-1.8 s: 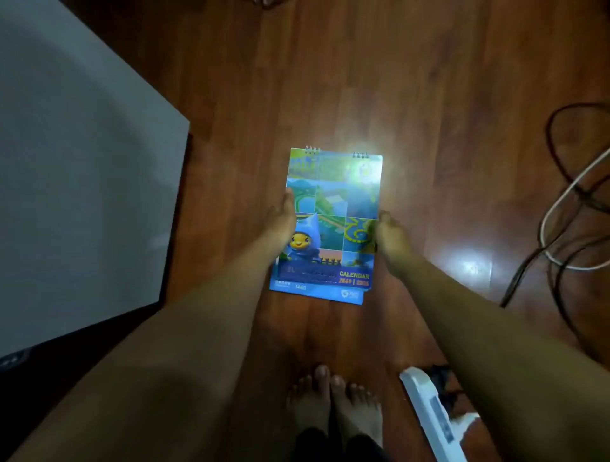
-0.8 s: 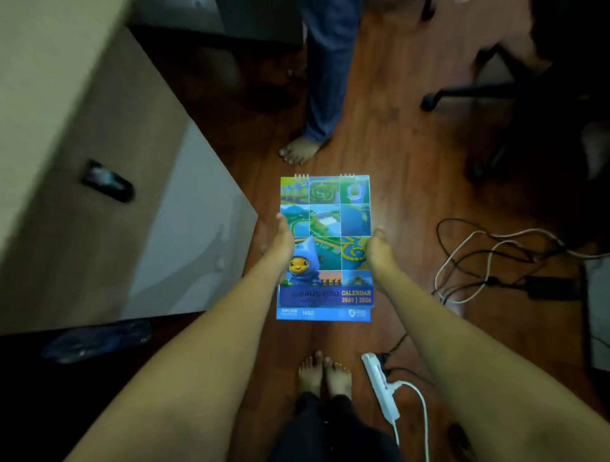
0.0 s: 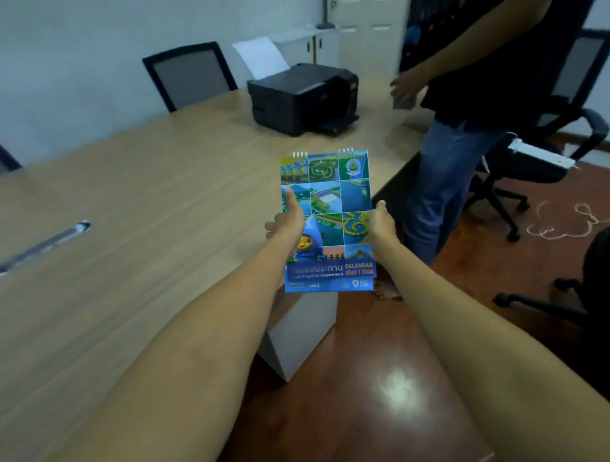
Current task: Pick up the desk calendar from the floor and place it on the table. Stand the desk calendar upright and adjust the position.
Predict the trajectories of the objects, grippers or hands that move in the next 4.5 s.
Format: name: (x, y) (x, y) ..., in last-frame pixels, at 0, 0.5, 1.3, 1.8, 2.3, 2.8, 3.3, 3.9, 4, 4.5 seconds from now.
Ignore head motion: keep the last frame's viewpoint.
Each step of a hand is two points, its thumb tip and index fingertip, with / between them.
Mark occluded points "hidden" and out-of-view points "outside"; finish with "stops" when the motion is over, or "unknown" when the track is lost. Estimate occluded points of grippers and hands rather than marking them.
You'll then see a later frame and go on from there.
blue spiral-bound desk calendar: (328, 222) (106, 251) (42, 271) (49, 287) (71, 275) (97, 258) (91, 258) stops
left hand: (289, 188)/(279, 219) (34, 239)/(46, 278) outside outside/(6, 332) (30, 314)/(12, 292) (82, 289)/(69, 258) (81, 296)/(53, 258) (73, 294)/(58, 255) (68, 295)/(53, 256) (76, 299)/(53, 271)
right hand: (382, 202)/(368, 213) (163, 216)/(151, 232) (109, 238)/(92, 248) (84, 232)/(72, 253) (75, 237)/(79, 245) (111, 274)/(109, 235) (93, 327)/(101, 245) (127, 296)/(97, 245) (129, 295)/(99, 246) (123, 300)/(110, 249)

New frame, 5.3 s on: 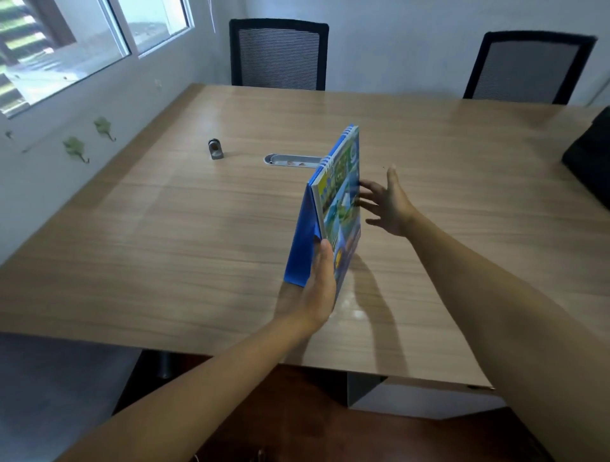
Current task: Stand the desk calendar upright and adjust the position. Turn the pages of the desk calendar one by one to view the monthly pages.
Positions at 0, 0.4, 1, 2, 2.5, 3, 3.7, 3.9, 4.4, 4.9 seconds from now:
blue spiral-bound desk calendar: (333, 211) (339, 224) (322, 207) (306, 208) (303, 218) (302, 218) (296, 213) (297, 212) (304, 205) (303, 207)
left hand: (328, 240)/(336, 230) (350, 217)/(347, 205) (277, 177)/(294, 192) (250, 194)/(270, 212) (252, 200)/(262, 217) (266, 193)/(268, 214) (215, 119)/(243, 151) (235, 93)/(262, 102) (283, 135)/(276, 130) (249, 150)/(276, 155)
right hand: (392, 166)/(352, 182) (390, 177)/(349, 192) (394, 197)/(368, 197) (358, 208)/(343, 218) (349, 219)/(353, 225) (354, 212)/(356, 225) (402, 159)/(373, 160) (372, 127)/(375, 101) (355, 148)/(364, 132) (373, 164)/(351, 172)

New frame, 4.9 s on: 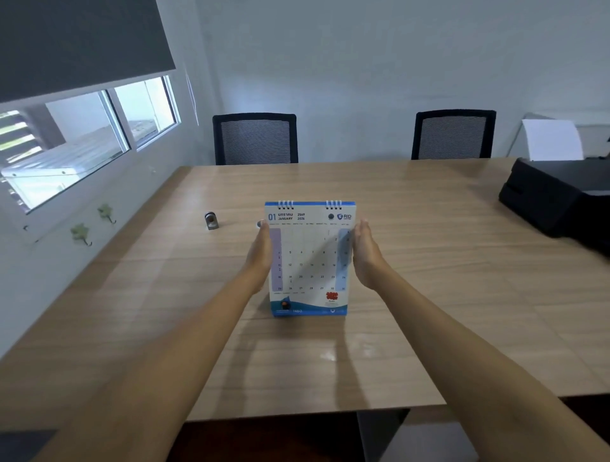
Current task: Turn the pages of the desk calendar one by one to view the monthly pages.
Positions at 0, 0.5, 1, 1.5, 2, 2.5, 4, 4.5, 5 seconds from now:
left hand: (263, 219)/(282, 221) (254, 204)/(269, 229) (273, 167)/(279, 177) (281, 201)/(278, 200) (261, 213)/(281, 217) (243, 198)/(259, 222) (256, 213)/(276, 227) (250, 199)/(270, 232) (267, 177)/(280, 189)
right hand: (361, 220)/(343, 228) (382, 205)/(343, 228) (348, 178)/(341, 177) (337, 205)/(343, 196) (363, 211)/(345, 225) (376, 202)/(354, 222) (362, 215)/(340, 227) (374, 203)/(346, 226) (362, 183)/(349, 180)

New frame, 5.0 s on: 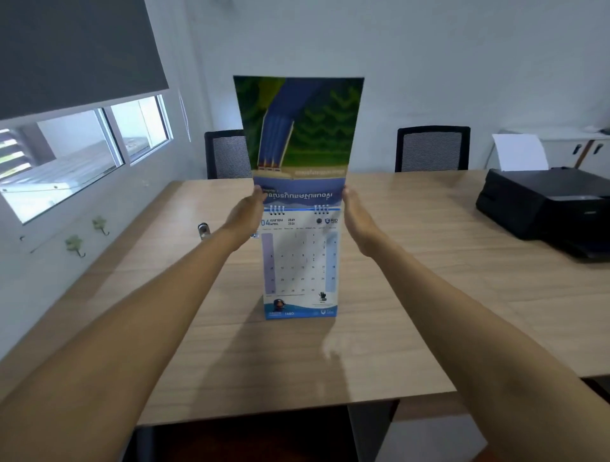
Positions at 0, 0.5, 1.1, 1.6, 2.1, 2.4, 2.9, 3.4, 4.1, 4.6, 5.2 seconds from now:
left hand: (259, 184)/(270, 196) (268, 202)/(268, 217) (258, 213)/(274, 223) (245, 198)/(261, 225) (268, 195)/(272, 208) (274, 200)/(273, 220) (252, 203)/(274, 221) (248, 183)/(265, 233) (273, 207)/(269, 219) (283, 219)/(267, 206) (277, 277)/(253, 248)
right hand: (344, 188)/(334, 186) (322, 214)/(330, 203) (341, 214)/(330, 229) (353, 203)/(336, 218) (329, 190)/(328, 184) (318, 211)/(326, 199) (342, 211)/(323, 227) (344, 206)/(334, 226) (317, 211)/(325, 198) (314, 216)/(325, 198) (323, 270)/(339, 244)

